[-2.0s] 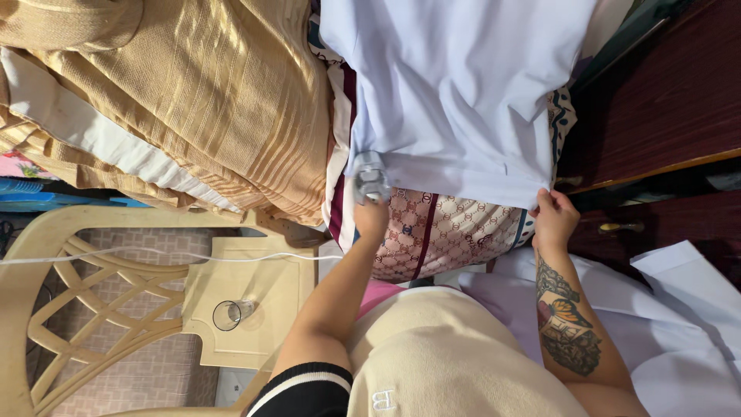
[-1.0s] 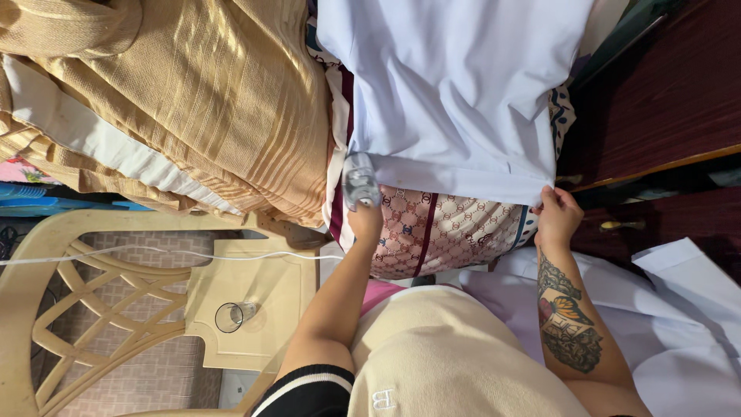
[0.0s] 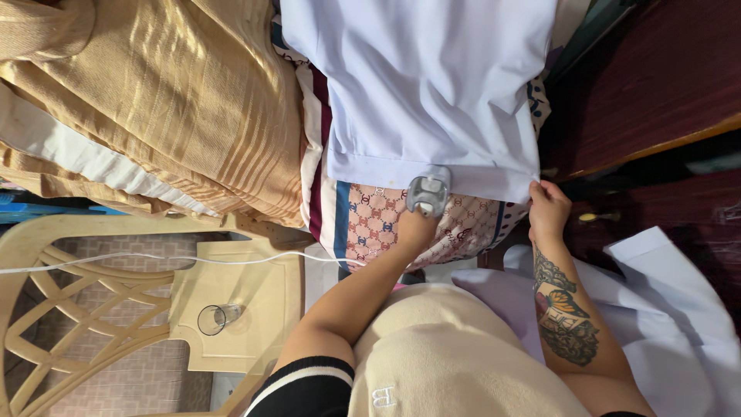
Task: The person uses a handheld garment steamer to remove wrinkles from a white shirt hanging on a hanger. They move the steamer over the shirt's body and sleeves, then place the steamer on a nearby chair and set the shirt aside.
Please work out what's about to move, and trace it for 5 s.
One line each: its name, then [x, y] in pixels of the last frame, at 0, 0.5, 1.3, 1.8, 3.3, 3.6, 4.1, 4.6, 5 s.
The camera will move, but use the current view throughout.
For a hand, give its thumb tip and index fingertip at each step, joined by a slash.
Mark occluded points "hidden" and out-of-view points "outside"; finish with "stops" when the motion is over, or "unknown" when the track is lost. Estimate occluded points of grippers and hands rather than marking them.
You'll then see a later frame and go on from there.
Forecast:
white handheld garment steamer: [428, 192] [495, 193] [398, 190] [347, 178] [425, 203] [460, 197] [485, 195] [397, 174] [391, 172]
left hand: [440, 209]/[426, 214] [507, 219]/[486, 212] [412, 206]/[397, 214] [366, 191]/[355, 200] [427, 226]/[420, 231] [468, 222]/[451, 225] [500, 221]/[483, 229] [415, 192]/[406, 205] [401, 191]/[401, 198]
right hand: [533, 183]/[531, 182] [538, 187]/[535, 184] [545, 185]/[544, 181] [545, 184]/[543, 181] [543, 188]/[543, 184] [539, 188]/[538, 184] [537, 189]/[536, 184] [551, 195]/[550, 191] [442, 213]/[444, 206]

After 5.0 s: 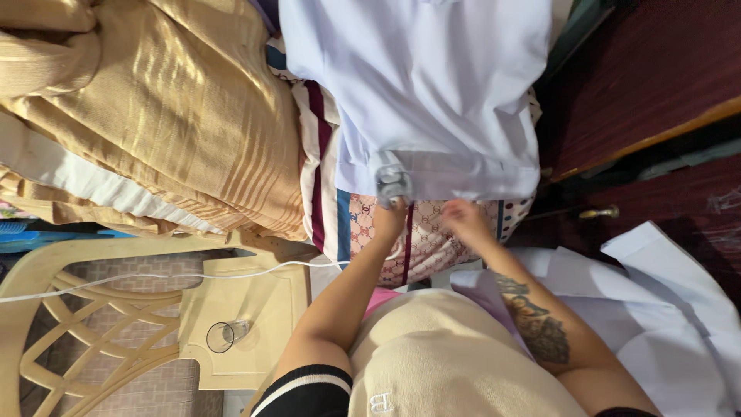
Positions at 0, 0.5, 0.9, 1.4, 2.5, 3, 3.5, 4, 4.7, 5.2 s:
white handheld garment steamer: [391, 180] [389, 183] [394, 195] [379, 189] [339, 131] [330, 175] [328, 189] [334, 137] [360, 155] [371, 162]
white collared shirt: [426, 79] [426, 79] [433, 73] [409, 72] [396, 68] stops
left hand: [402, 198]/[402, 205] [360, 188]/[369, 194] [359, 183]/[356, 191] [325, 199]/[338, 192] [303, 212]/[314, 205] [304, 211]/[315, 206] [307, 212]/[318, 208] [308, 212]/[320, 208] [349, 204]/[350, 206] [339, 201]/[341, 198]
right hand: [444, 218]/[445, 211] [385, 216]/[391, 215] [377, 219]/[386, 213] [369, 218]/[375, 215] [341, 168]/[342, 162] [335, 208]/[337, 195] [334, 217]/[335, 206] [342, 177]/[338, 175] [359, 188]/[365, 181] [366, 196]/[373, 192]

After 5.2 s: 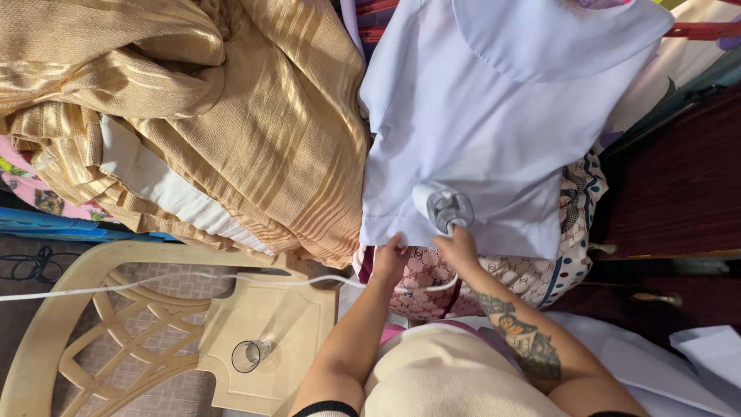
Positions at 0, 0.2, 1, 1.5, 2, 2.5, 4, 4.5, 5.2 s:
white handheld garment steamer: [443, 207] [447, 201] [487, 196] [508, 207] [540, 193] [587, 177] [705, 57] [683, 59] [610, 92]
white collared shirt: [486, 125] [485, 126] [486, 125] [475, 127] [468, 132] [460, 130] [526, 119] [524, 121] [519, 123]
left hand: [397, 236]/[398, 233] [424, 236]/[421, 236] [424, 235]/[429, 238] [466, 251]/[459, 253] [460, 249]/[457, 248] [457, 249]/[454, 252] outside [452, 12]/outside [450, 22]/[452, 12]
right hand: [433, 240]/[439, 237] [439, 233]/[445, 231] [470, 232]/[472, 229] [490, 233]/[495, 234] [514, 222]/[518, 218] [549, 202]/[547, 206] [631, 93]/[656, 93] [613, 95]/[623, 109] [563, 130]/[561, 142]

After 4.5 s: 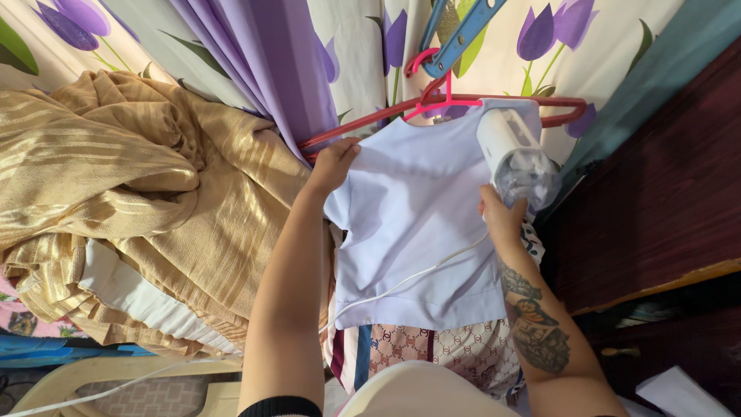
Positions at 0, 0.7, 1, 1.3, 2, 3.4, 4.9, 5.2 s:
white handheld garment steamer: [518, 160] [490, 185] [453, 199] [412, 194] [327, 216] [358, 230] [373, 256] [367, 282]
white collared shirt: [426, 211] [421, 213] [420, 210] [412, 213] [401, 198] [396, 202] [410, 201] [406, 217]
left hand: [357, 147]/[357, 140] [355, 154]/[358, 147] [353, 164]/[345, 157] [310, 224]/[296, 210] [254, 225]/[264, 226] [276, 238]/[255, 215] [386, 293]/[383, 280] [392, 301]/[385, 305]
right hand: [484, 186]/[496, 195] [466, 214]/[470, 223] [437, 227]/[443, 228] [400, 225]/[410, 228] [323, 250]/[331, 241] [343, 263]/[347, 263] [427, 248]/[427, 245] [501, 174]/[510, 151]

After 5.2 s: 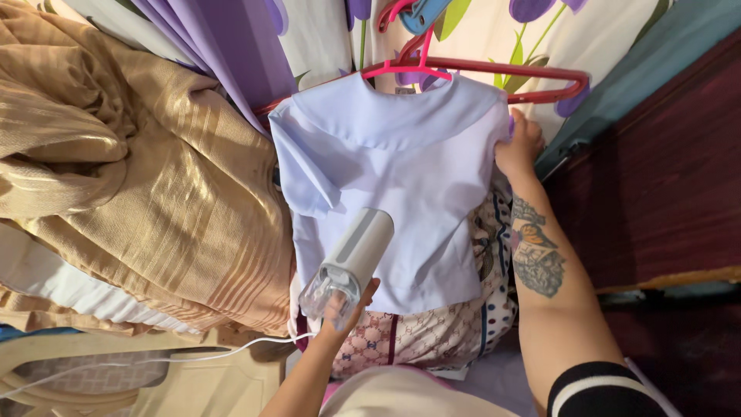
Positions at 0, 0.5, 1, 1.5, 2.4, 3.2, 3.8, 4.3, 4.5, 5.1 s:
white handheld garment steamer: [348, 265] [395, 263] [461, 319] [494, 324] [481, 341] [520, 331] [490, 241] [485, 272] [471, 282] [464, 235]
white collared shirt: [391, 189] [397, 179] [426, 230] [418, 256] [430, 256] [421, 255] [435, 260] [436, 260] [433, 257] [442, 264]
left hand: [376, 287]/[368, 289] [377, 271]/[397, 263] [446, 331]/[464, 328] [478, 334]/[494, 328] [481, 361]/[492, 352] [518, 351]/[530, 345] [516, 282]/[503, 282] [495, 305]/[500, 291] [500, 320]/[487, 310] [471, 266]/[480, 253]
right hand: [501, 142]/[514, 116] [532, 222]/[548, 214] [594, 341]/[607, 331] [597, 377]/[592, 362] [640, 377]/[630, 363] [632, 379]/[626, 365] [654, 408]/[648, 393] outside/[657, 401] [657, 411]/[645, 394] outside/[667, 402]

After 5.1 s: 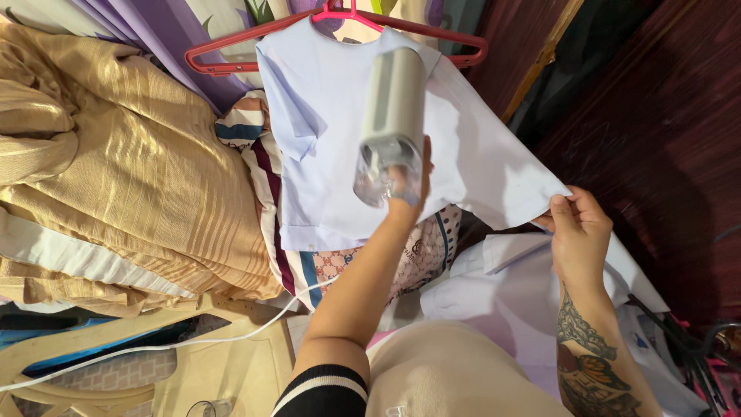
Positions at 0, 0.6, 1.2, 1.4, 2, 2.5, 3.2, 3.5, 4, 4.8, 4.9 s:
white handheld garment steamer: [391, 127] [399, 102] [356, 126] [390, 161] [376, 175] [389, 160] [350, 137] [333, 171] [320, 155] [308, 204] [318, 173]
white collared shirt: [370, 139] [372, 131] [369, 117] [354, 107] [344, 122] [345, 119] [351, 119] [349, 119] [353, 118] [345, 121] [346, 123]
left hand: [401, 149]/[410, 144] [427, 134]/[420, 142] [369, 150]/[372, 155] [398, 192]/[400, 188] [352, 229]/[351, 237] [325, 232]/[324, 236] [308, 243]/[309, 244] [291, 241]/[296, 245] [297, 243]/[303, 245] [292, 241]/[298, 241] [289, 243]/[295, 243]
right hand: [555, 193]/[550, 188] [553, 187]/[552, 181] [501, 174]/[517, 170] [385, 218]/[389, 202] [372, 207]/[376, 207] [375, 192]/[380, 200] [337, 170]/[346, 174] [324, 201]/[330, 197] [311, 189]/[315, 190] [310, 232]/[315, 229] [315, 204]/[320, 202]

